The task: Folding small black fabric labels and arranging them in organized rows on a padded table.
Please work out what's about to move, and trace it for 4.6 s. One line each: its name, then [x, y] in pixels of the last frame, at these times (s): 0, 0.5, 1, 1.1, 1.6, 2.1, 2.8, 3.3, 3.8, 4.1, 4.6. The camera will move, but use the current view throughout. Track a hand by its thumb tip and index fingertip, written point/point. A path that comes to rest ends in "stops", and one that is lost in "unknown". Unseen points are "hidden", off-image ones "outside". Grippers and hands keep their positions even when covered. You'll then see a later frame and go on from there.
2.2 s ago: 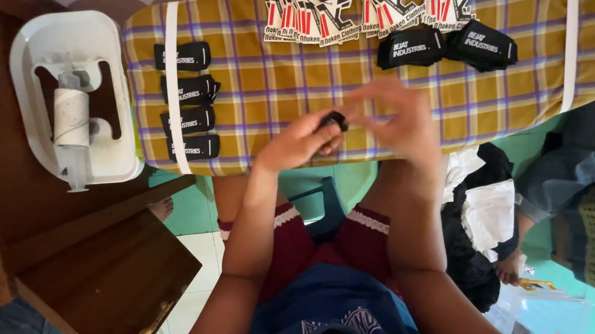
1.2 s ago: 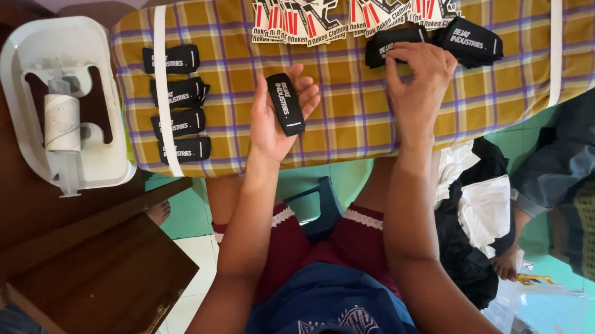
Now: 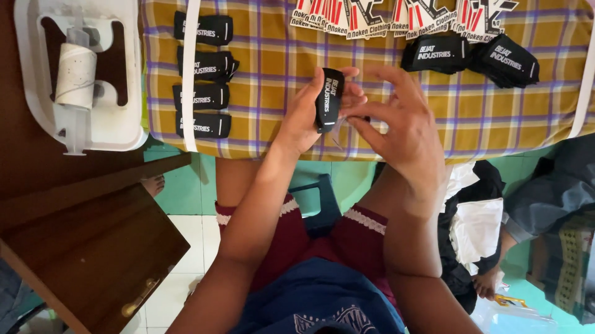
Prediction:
stack of black fabric labels: [329, 99] [331, 107] [336, 108] [334, 107] [323, 101] [324, 102] [319, 97] [325, 100] [333, 111] [333, 109] [332, 102]
single black fabric label: [437, 52] [437, 52] [437, 52] [437, 52] [437, 52] [439, 48] [361, 92] [337, 131] [328, 127] hidden hidden
left hand: [316, 65]/[355, 68] [334, 69]/[366, 78] [337, 86]/[366, 103] [342, 91]/[356, 100] [332, 81]/[357, 75] [328, 77]/[355, 76] [308, 66]/[341, 66] [315, 69]/[348, 73] [345, 75]/[358, 81] [329, 84]/[357, 109] [325, 82]/[353, 103]
right hand: [350, 115]/[348, 113] [341, 123]/[335, 102] [339, 91]/[348, 78] [343, 90]/[354, 75] [417, 67]/[419, 57] [434, 61]/[429, 54] [385, 91]/[359, 87] [352, 116]/[352, 115] [338, 114]/[332, 102] [341, 99]/[339, 93] [352, 76]/[350, 65]

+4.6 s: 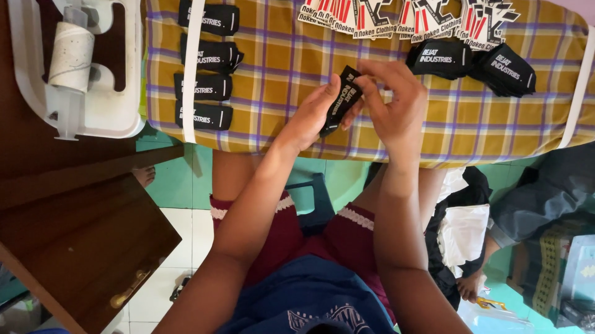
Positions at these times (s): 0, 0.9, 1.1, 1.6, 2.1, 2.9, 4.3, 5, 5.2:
stack of black fabric labels: [341, 100] [333, 101] [335, 104] [340, 106] [337, 107] [350, 100] [337, 95] [311, 87] [314, 87]
single black fabric label: [441, 58] [358, 129] [340, 108] hidden hidden hidden hidden hidden hidden
left hand: [337, 80]/[361, 103] [337, 75]/[363, 80] [332, 67]/[362, 79] [349, 86]/[362, 99] [348, 85]/[358, 98] [361, 106]/[358, 63] [330, 84]/[329, 62] [312, 63]/[329, 63] [325, 65]/[335, 72]
right hand: [363, 75]/[361, 65] [367, 106]/[365, 94] [348, 95]/[347, 87] [351, 81]/[349, 72] [355, 90]/[343, 72] [362, 93]/[356, 88] [345, 99]/[348, 84] [321, 104]/[334, 92] [366, 83]/[375, 74]

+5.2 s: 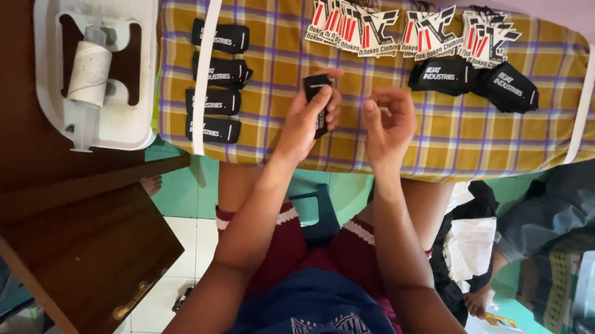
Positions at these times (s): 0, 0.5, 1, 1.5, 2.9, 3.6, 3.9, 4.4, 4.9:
stack of black fabric labels: [318, 104] [353, 114] [361, 107] [349, 110] [302, 132] [249, 3] [248, 1] [236, 3] [225, 2]
left hand: [329, 83]/[338, 89] [371, 122]/[359, 77] [353, 109]/[357, 96] [339, 115]/[351, 95] [291, 136]/[291, 118] outside/[204, 3] outside/[215, 15] outside outside
right hand: [369, 100]/[377, 91] [353, 114]/[360, 106] [381, 101]/[392, 95] [373, 111]/[383, 93] [315, 131]/[308, 117] [267, 13]/[259, 11] [259, 3]/outside [244, 1]/[237, 5] [231, 0]/outside

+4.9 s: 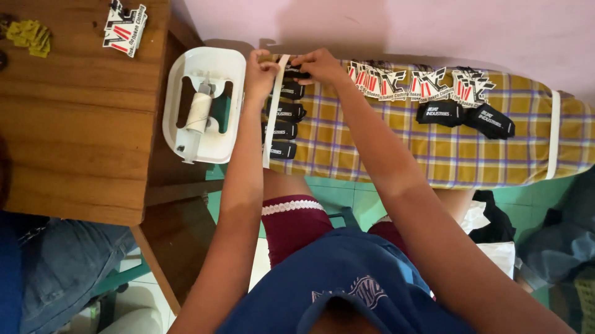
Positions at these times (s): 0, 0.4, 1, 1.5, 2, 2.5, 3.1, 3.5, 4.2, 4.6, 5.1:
stack of black fabric labels: [440, 113] [440, 113] [440, 113] [440, 113] [440, 113] [439, 114] [432, 114] [378, 140] [367, 149] [362, 145] [361, 145]
left hand: [278, 65]/[270, 53] [284, 70]/[272, 54] [281, 70]/[276, 66] [370, 133]/[369, 132] [363, 136]/[365, 131] [366, 138]/[368, 134] [383, 145]/[375, 123] [383, 136]/[387, 122] [384, 145]/[383, 146] [375, 140]/[373, 142] [374, 137]/[372, 138]
right hand: [298, 71]/[291, 69] [310, 63]/[310, 51] unknown

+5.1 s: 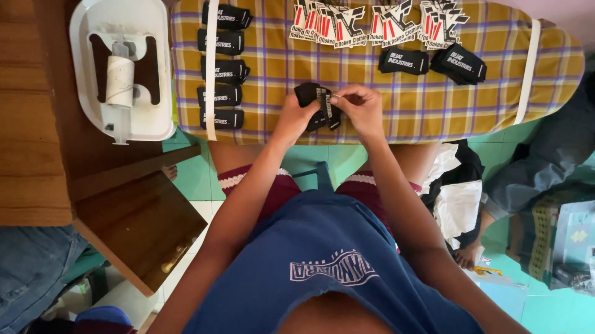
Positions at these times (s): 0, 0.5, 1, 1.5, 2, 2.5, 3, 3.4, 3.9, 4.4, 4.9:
right hand: [327, 98]/[334, 94] [325, 97]/[330, 90] [344, 89]/[346, 87] [326, 100]/[331, 94] [327, 96]/[332, 90] [342, 89]/[347, 87] [323, 96]/[334, 83] [326, 93]/[331, 86] [342, 89]/[345, 83] [328, 96]/[334, 89] [339, 88]/[344, 81]

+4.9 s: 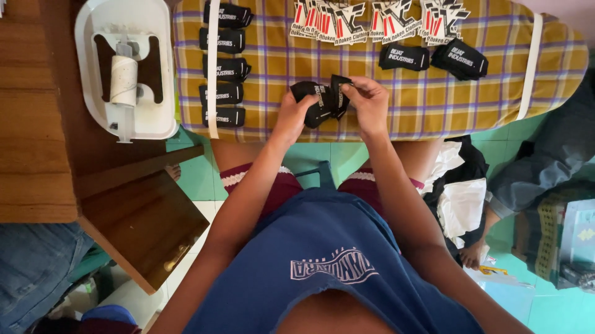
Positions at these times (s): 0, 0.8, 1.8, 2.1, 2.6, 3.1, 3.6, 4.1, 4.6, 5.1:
stack of black fabric labels: [316, 102] [320, 105] [317, 103] [316, 107] [322, 115] [314, 102] stops
left hand: [321, 93]/[319, 94] [327, 97]/[324, 98] [329, 94]/[325, 98] [328, 101]/[330, 93] [329, 114]/[340, 103] [329, 92]/[326, 90] [323, 87]/[322, 88] [325, 95]/[322, 93] [321, 89]/[319, 91] [323, 97]/[318, 93]
right hand: [340, 84]/[345, 78] [331, 93]/[335, 88] [353, 82]/[355, 77] [348, 81]/[350, 77] [355, 81]/[358, 75] [364, 76]/[367, 71] [327, 91]/[328, 86] [330, 87]/[335, 77] [328, 95]/[330, 89] [331, 91]/[333, 81]

